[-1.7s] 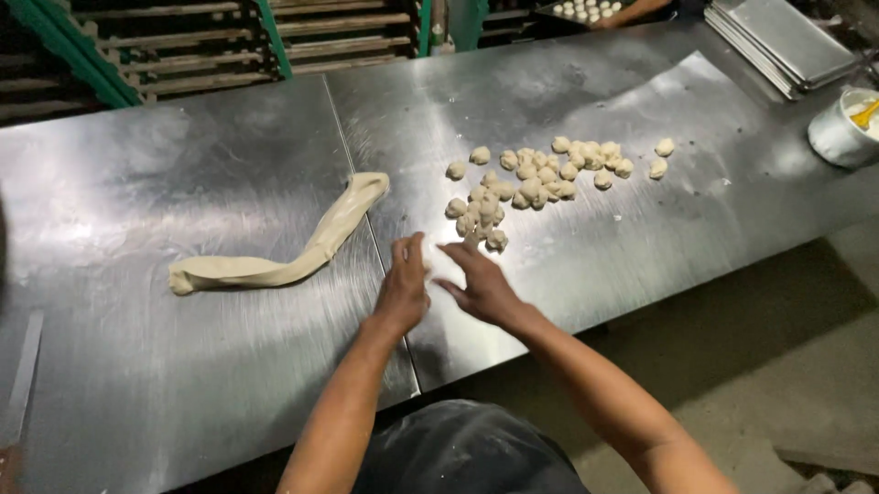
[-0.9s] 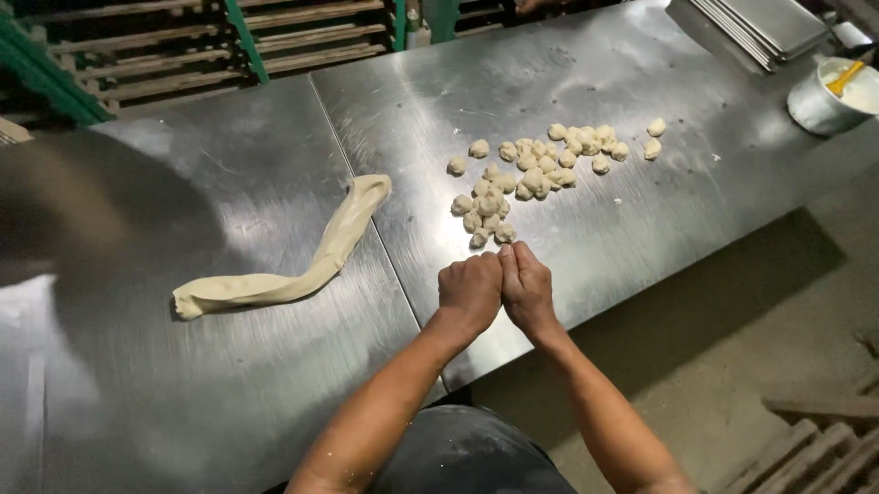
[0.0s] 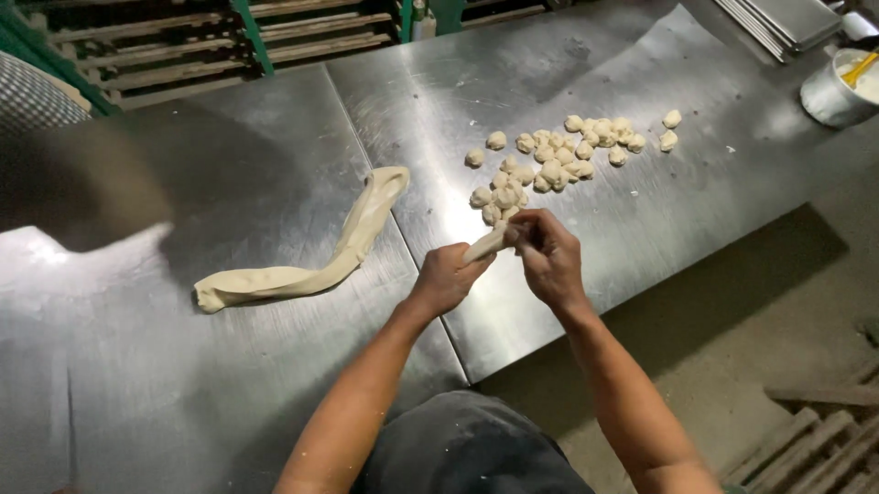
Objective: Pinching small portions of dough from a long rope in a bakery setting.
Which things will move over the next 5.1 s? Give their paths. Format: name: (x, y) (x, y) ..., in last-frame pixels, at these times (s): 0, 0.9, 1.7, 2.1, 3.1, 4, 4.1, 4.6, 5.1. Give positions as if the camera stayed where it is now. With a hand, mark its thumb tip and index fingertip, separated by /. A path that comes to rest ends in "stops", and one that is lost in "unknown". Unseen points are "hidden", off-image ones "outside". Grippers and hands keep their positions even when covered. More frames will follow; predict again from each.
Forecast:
short dough piece: (483, 247) (421, 297) (447, 293) (440, 305) (373, 312) (309, 404) (322, 384) (415, 309) hidden
small dough ball: hidden (540, 224) (499, 221) (499, 221) (499, 221) hidden hidden hidden hidden
left hand: (485, 262)/(480, 267) (440, 294)/(423, 306) (451, 304)/(437, 258) (438, 317)/(429, 312) (385, 309)/(372, 319) (330, 382)/(322, 407) (348, 366)/(338, 384) (403, 343)/(385, 321) (261, 337)/(242, 319)
right hand: (511, 230)/(511, 222) (538, 229)/(545, 210) (452, 303)/(442, 283) (458, 291)/(454, 283) (505, 253)/(493, 234) (500, 136)/(512, 115) (488, 150)/(497, 126) (414, 297)/(406, 302) (391, 213)/(396, 201)

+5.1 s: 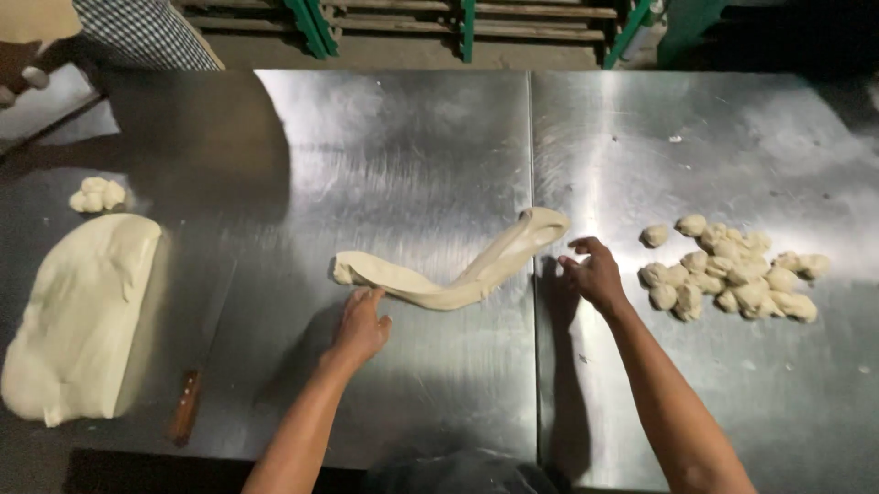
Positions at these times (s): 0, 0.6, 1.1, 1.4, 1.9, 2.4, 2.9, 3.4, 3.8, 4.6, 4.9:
long dough rope: (453, 295) (448, 297) (544, 359) (556, 390) (565, 399) (556, 397) (513, 413) (517, 418) (561, 431) (603, 381) (590, 356)
left hand: (387, 319)/(379, 294) (374, 290)/(366, 264) (381, 332)/(388, 314) (410, 393)/(387, 351) (499, 469)/(489, 430) (497, 355)/(462, 310) (441, 304)/(401, 282) (615, 436)/(620, 386) (731, 468)/(705, 407) (682, 372)/(639, 325) (717, 335)/(679, 291)
right hand: (562, 259)/(573, 247) (523, 247)/(523, 228) (752, 368)/(763, 354) (724, 427)/(734, 382) (540, 433)/(528, 392) (535, 419)/(537, 396) (563, 468)/(555, 418) (703, 424)/(748, 387) (779, 444)/(782, 411) outside outside

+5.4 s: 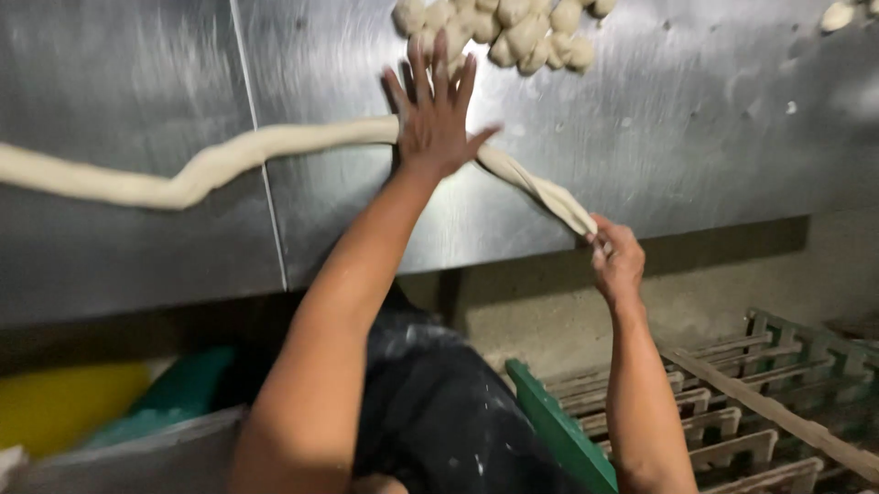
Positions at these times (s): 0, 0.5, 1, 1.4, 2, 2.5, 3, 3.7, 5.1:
long dough rope: (282, 140) (201, 156) outside outside (97, 124) (151, 121) (88, 128) (183, 123) outside
left hand: (493, 136)/(472, 60) (446, 204)/(448, 180) outside/(47, 140) (92, 152)/(111, 146) (154, 159)/(151, 163) (177, 157)/(174, 174) (220, 135)/(179, 29) (278, 211)/(285, 192) (142, 142)/(160, 119)
right hand: (594, 240)/(595, 218) (454, 201)/(472, 164) (333, 163)/(333, 191) (239, 83)/(248, 41) (401, 44)/(409, 11) (399, 31)/outside (402, 28)/(407, 9) (434, 188)/(460, 163) (2, 123)/(10, 69)

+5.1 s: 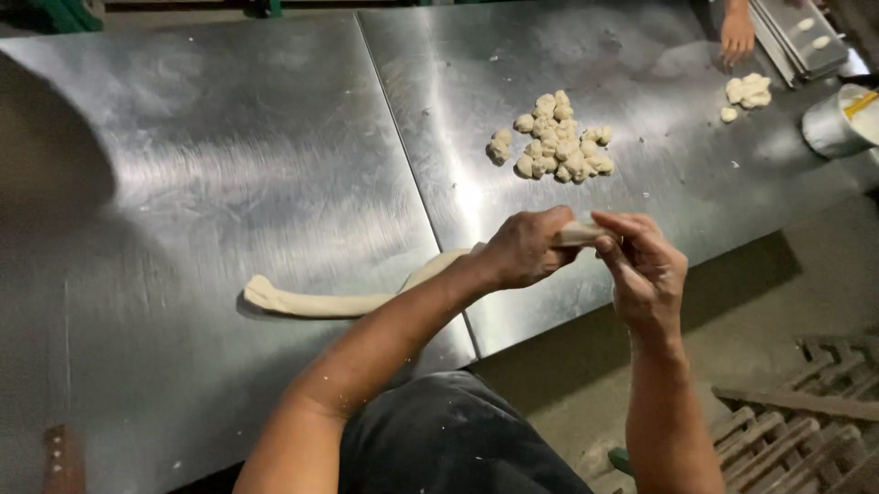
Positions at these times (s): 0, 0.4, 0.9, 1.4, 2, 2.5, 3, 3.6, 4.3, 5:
long dough rope: (412, 285) (410, 276) (444, 268) (466, 269) (443, 278) (417, 290) (443, 296) (445, 265) (423, 274) (416, 287)
left hand: (578, 247)/(572, 236) (540, 293)/(520, 286) (592, 316)/(568, 297) (597, 238)/(573, 237) (583, 238)/(569, 243) (535, 242)/(526, 243) (534, 234)/(528, 177) (573, 223)/(561, 224) (548, 237)/(542, 241) (509, 212)/(499, 221)
right hand: (598, 240)/(599, 217) (526, 281)/(538, 266) (652, 256)/(645, 250) (606, 219)/(596, 205) (582, 218)/(569, 208) (545, 220)/(537, 238) (546, 238)/(541, 222) (577, 206)/(568, 196) (557, 200)/(552, 213) (547, 237)/(539, 255)

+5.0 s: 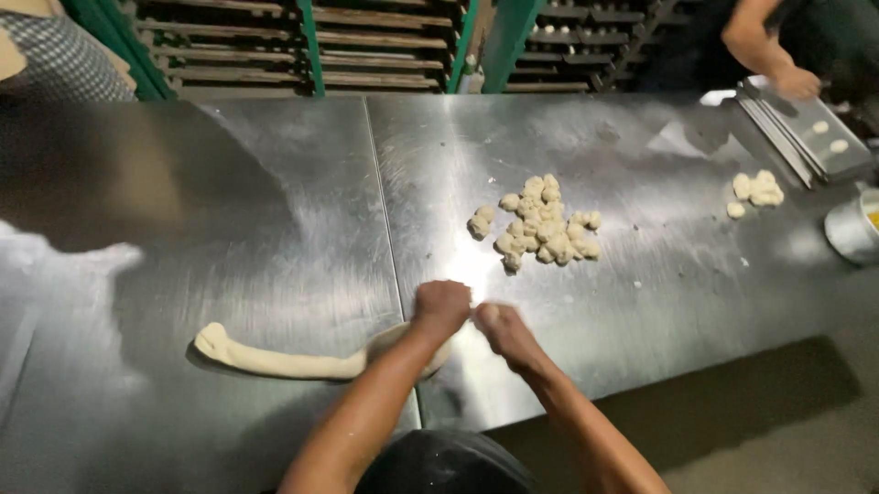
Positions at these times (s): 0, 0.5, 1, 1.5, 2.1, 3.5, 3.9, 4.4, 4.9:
long dough rope: (360, 361) (376, 354) (356, 364) (319, 368) (354, 354) (311, 350) (325, 341) (361, 354) (373, 381)
left hand: (459, 291)/(451, 299) (472, 313)/(470, 316) (472, 325)/(468, 326) (413, 322)/(414, 309) (486, 320)/(476, 319) (444, 305)/(445, 285) (474, 324)/(463, 324) (498, 295)/(491, 303) (466, 308)/(471, 253)
right hand: (479, 319)/(474, 337) (484, 295)/(487, 277) (481, 290)/(482, 307) (432, 336)/(427, 333) (498, 291)/(496, 282) (468, 303)/(463, 280) (479, 299)/(490, 283) (505, 279)/(503, 303) (496, 298)/(493, 279)

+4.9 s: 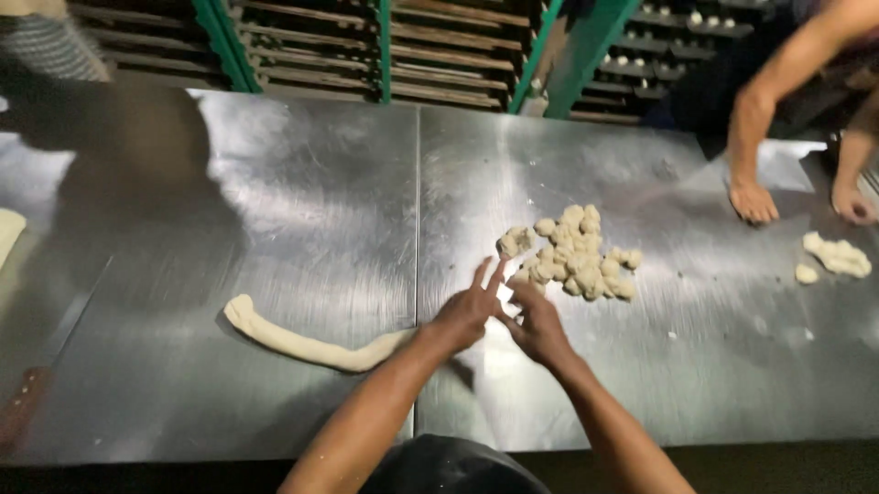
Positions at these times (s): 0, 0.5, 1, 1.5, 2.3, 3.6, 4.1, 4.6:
long dough rope: (365, 357) (364, 333) (333, 334) (327, 343) (363, 341) (358, 380) (372, 335) (372, 351)
left hand: (474, 310)/(490, 255) (498, 315)/(490, 309) (475, 304)/(473, 309) (457, 314)/(453, 319) (330, 307)/(325, 285) (282, 331)/(251, 302) (316, 396)/(283, 362) (331, 350)/(333, 351)
right hand: (502, 304)/(503, 284) (539, 295)/(543, 282) (489, 280)/(488, 283) (469, 302)/(464, 324) (456, 368)/(464, 333) (478, 352)/(509, 322) (512, 398)/(524, 368) (518, 413)/(529, 385)

